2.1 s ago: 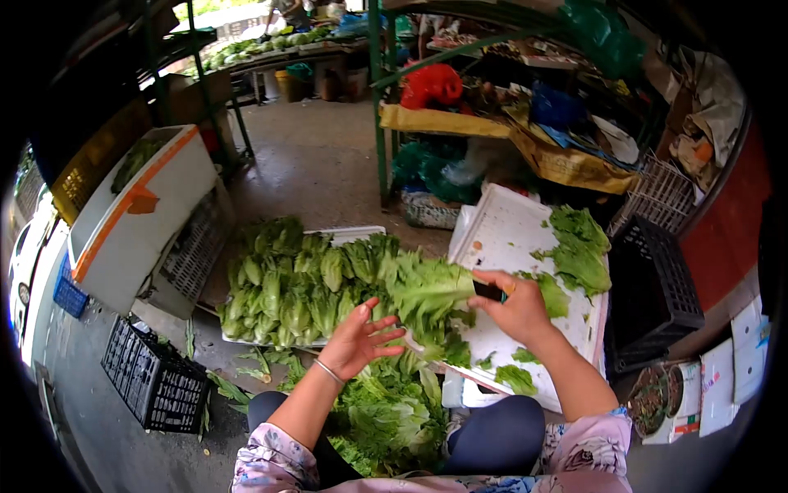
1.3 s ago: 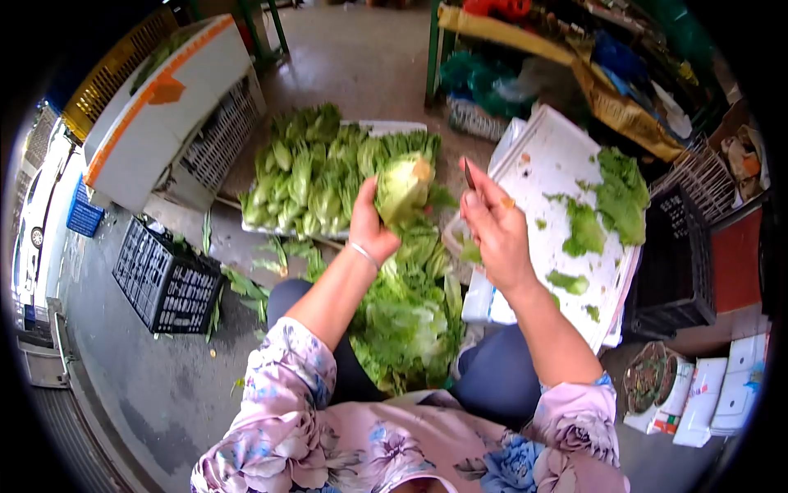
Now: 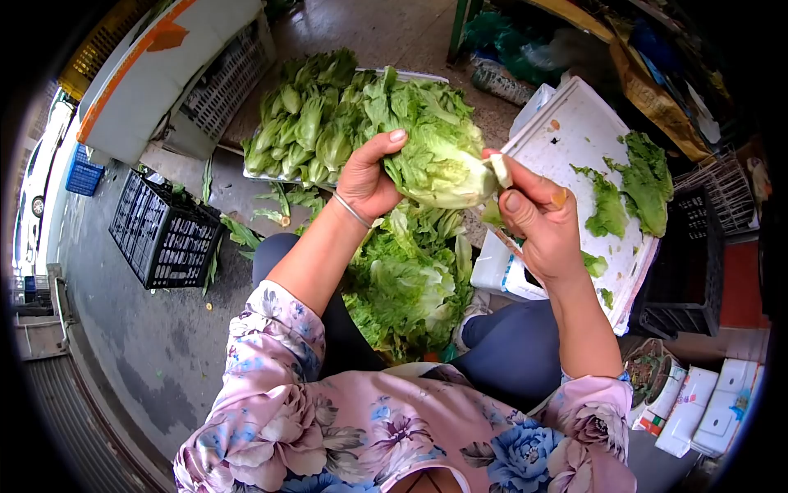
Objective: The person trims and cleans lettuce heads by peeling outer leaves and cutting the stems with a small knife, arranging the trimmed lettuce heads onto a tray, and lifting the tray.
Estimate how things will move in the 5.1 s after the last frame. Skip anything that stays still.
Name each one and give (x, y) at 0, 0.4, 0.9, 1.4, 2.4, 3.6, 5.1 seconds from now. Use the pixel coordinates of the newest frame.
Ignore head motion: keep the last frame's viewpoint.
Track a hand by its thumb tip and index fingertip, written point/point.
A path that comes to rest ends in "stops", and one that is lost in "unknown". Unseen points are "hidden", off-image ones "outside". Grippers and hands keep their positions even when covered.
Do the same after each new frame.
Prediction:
small knife with green handle: (495, 182) (502, 209) (508, 233) (518, 212) hidden (560, 154) (536, 137)
green lettuce head: (431, 150) (407, 134) (445, 139) (513, 95) (412, 90) (462, 120) (445, 140)
left hand: (399, 132)/(425, 128) (368, 128)/(381, 123) (442, 180)/(404, 111) (441, 231)/(440, 164) (412, 138)/(392, 100) (430, 133)/(455, 135) (433, 150)/(463, 147)
right hand: (494, 201)/(483, 160) (497, 184)/(499, 162) (477, 162)/(467, 163) (509, 144)/(518, 125) (478, 189)/(491, 178) (537, 139)/(539, 141) (499, 147)/(502, 147)

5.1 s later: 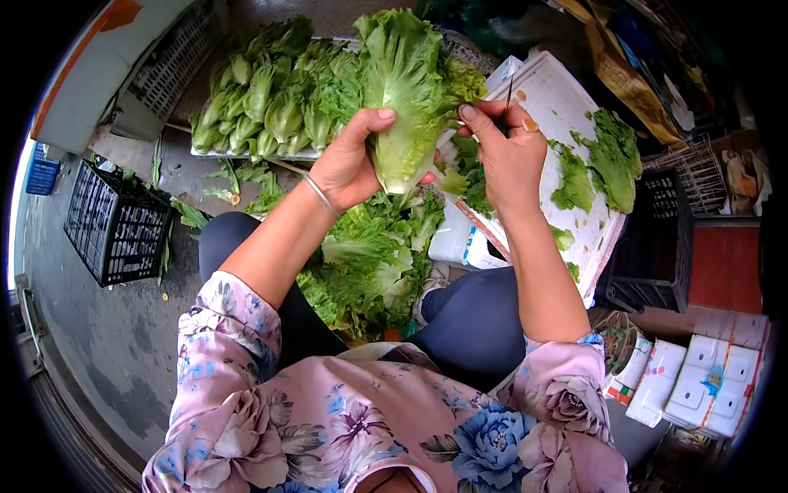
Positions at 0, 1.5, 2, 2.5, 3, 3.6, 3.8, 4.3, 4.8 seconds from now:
small knife with green handle: (508, 101) (432, 121) (440, 138) (447, 153) (454, 166) (498, 81) (421, 182) (364, 89) (482, 80)
green lettuce head: (404, 101) (395, 110) (400, 120) (373, 125) (363, 112) (360, 120) (318, 114) (296, 32) (332, 38)
left hand: (390, 111)/(424, 110) (364, 100)/(409, 112) (369, 125)/(407, 128) (350, 160)/(384, 137) (355, 139)/(341, 86) (345, 163)/(331, 114) (346, 125)/(347, 139) (277, 105)/(281, 95) (248, 103)/(258, 99)
right hand: (466, 110)/(469, 110) (442, 132)/(450, 95) (476, 108)/(480, 84) (478, 122)/(478, 86) (452, 176)/(446, 156) (490, 86)/(496, 74) (372, 107)/(397, 101) (357, 33)/(339, 44) (341, 55)/(365, 50)

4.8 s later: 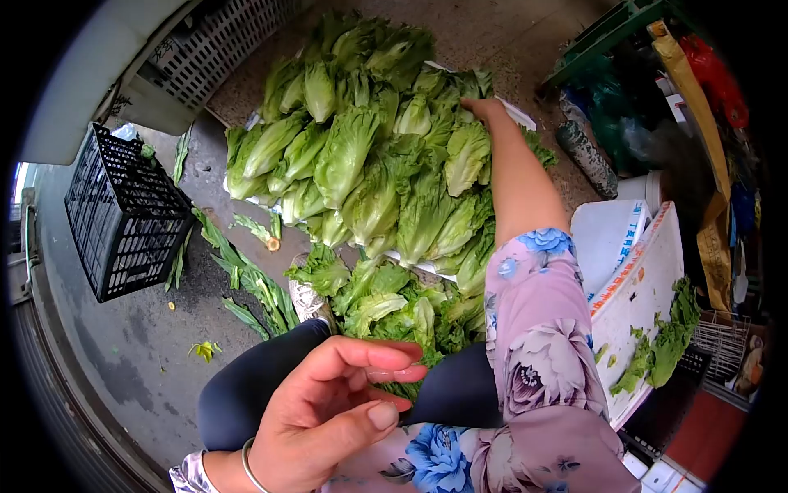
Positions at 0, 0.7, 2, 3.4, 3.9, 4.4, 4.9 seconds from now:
small knife with green handle: (633, 289) (698, 304) hidden outside (599, 465) (585, 462) (551, 461)
green lettuce head: (469, 91) (662, 350) hidden hidden hidden hidden hidden
green lettuce head: (669, 343) (674, 347) (579, 310) (496, 418) (580, 302) (550, 294) (528, 336)
left hand: (391, 412)/(397, 358) (533, 460)/(543, 430) (530, 491)/(591, 324) outside/(587, 453) (513, 435)/(582, 337) (447, 397)/(572, 337) (384, 479)/(578, 353)
right hand: (457, 101)/(485, 103) (696, 304)/(699, 300) (707, 445)/(696, 403) outside/(624, 479) (556, 486)/(595, 448) (558, 474)/(574, 444) (506, 467)/(522, 440)

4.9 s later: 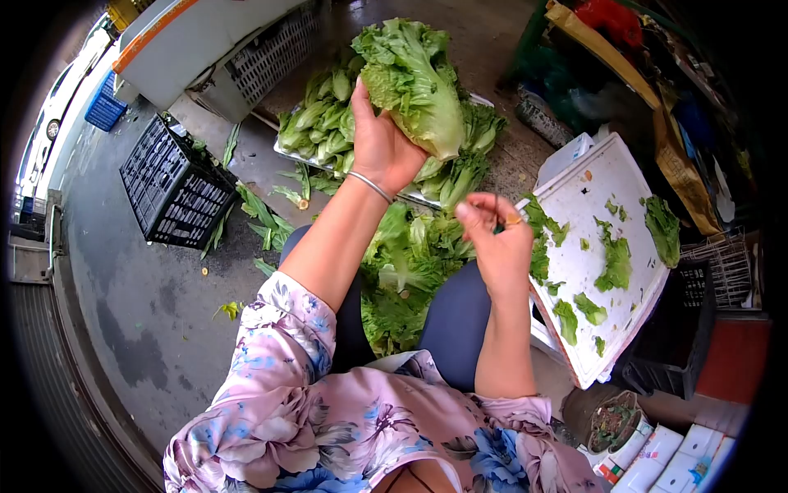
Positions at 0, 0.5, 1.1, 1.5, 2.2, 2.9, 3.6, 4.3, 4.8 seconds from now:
small knife with green handle: (505, 224) (516, 172) hidden hidden (583, 154) (431, 286) (519, 165) (532, 220) (612, 176)
green lettuce head: (415, 89) (467, 111) (470, 120) (481, 123) (484, 135) (435, 113) (476, 125) (490, 149) (498, 169)
left hand: (359, 81)/(422, 75) (449, 112)/(468, 104) (455, 123)/(478, 123) (469, 138)/(470, 118) (462, 132)/(489, 129) (413, 103)/(442, 101) (486, 161)/(449, 101) (488, 179)/(489, 156) (485, 214)/(473, 144)
right hand: (458, 210)/(469, 203) (479, 149)/(504, 119) (527, 132)/(536, 126) (530, 114)/(536, 114) (554, 129)/(558, 128) (403, 290)/(411, 256) (509, 144)/(511, 131) (551, 151)/(547, 130) (607, 179)/(610, 168)

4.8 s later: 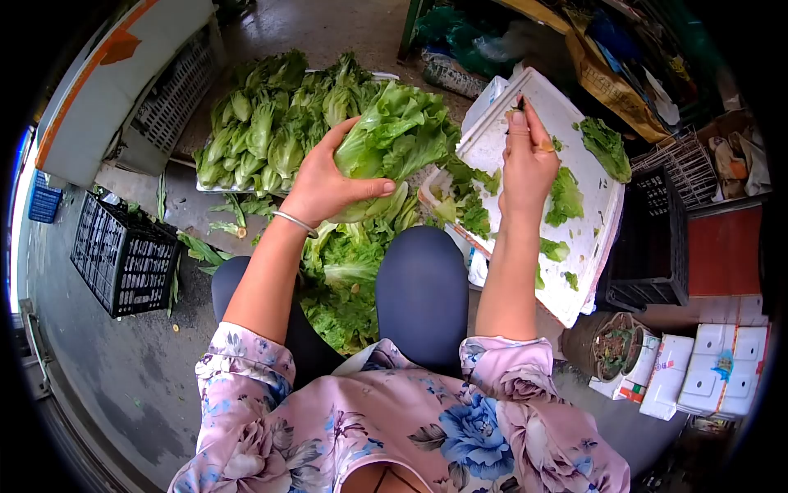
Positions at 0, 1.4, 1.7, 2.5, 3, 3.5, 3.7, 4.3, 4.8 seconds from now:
small knife with green handle: (521, 106) hidden hidden hidden hidden (443, 117) (417, 119) (327, 130) (328, 134)
green lettuce head: (392, 138) (397, 44) (377, 66) (380, 70) (380, 70) hidden hidden hidden hidden
large leafy lettuce head: (605, 148) (605, 148) (605, 148) (598, 139) (590, 139) (334, 96) (296, 107) (307, 119) (308, 116)
left hand: (391, 189)/(361, 122) (384, 178)/(385, 152) (384, 168)/(385, 148) (427, 195)/(422, 181) (435, 178)/(429, 167) (328, 86)/(362, 87) (260, 101)/(316, 86) (282, 121)/(331, 101) (269, 125)/(339, 101)
right hand: (514, 110)/(517, 99) (386, 47)/(414, 49) (369, 74)/(386, 78) (605, 158)/(615, 143) (600, 154)/(611, 143) (429, 46)/(420, 53) (371, 109)/(373, 116) (325, 146)/(343, 99) (342, 153)/(343, 115)

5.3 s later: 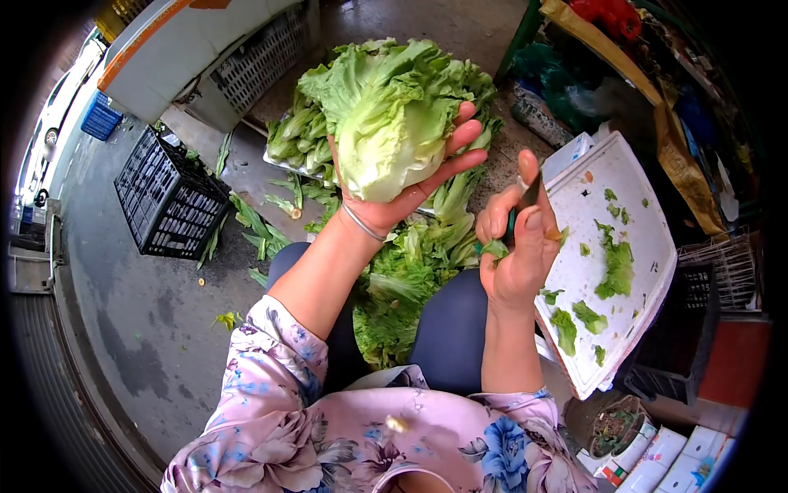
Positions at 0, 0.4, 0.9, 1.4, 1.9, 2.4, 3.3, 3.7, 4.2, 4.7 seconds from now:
small knife with green handle: (524, 203) (479, 200) (491, 230) (478, 233) (525, 209) (504, 164) (495, 240) (508, 161) (576, 242) (479, 250)
large leafy lettuce head: (388, 121) (407, 138) (409, 134) (401, 135) (403, 131) (428, 137) (410, 135) (428, 143) (440, 149) (486, 147)
left hand: (357, 99)/(445, 93) (411, 112)/(475, 115) (418, 123)/(474, 124) (409, 119)/(473, 124) (416, 123)/(464, 117) (386, 159)/(434, 129) (305, 145)/(424, 118) (361, 171)/(437, 125) (362, 170)/(440, 136) (460, 173)/(435, 128)
right hand: (527, 213)/(522, 154) (443, 199)/(433, 202) (444, 217)/(457, 220) (433, 227)/(444, 223) (490, 193)/(485, 190) (458, 156)/(488, 136) (468, 257)/(479, 206) (510, 175)/(518, 137) (615, 158)/(614, 127) (468, 183)/(492, 155)

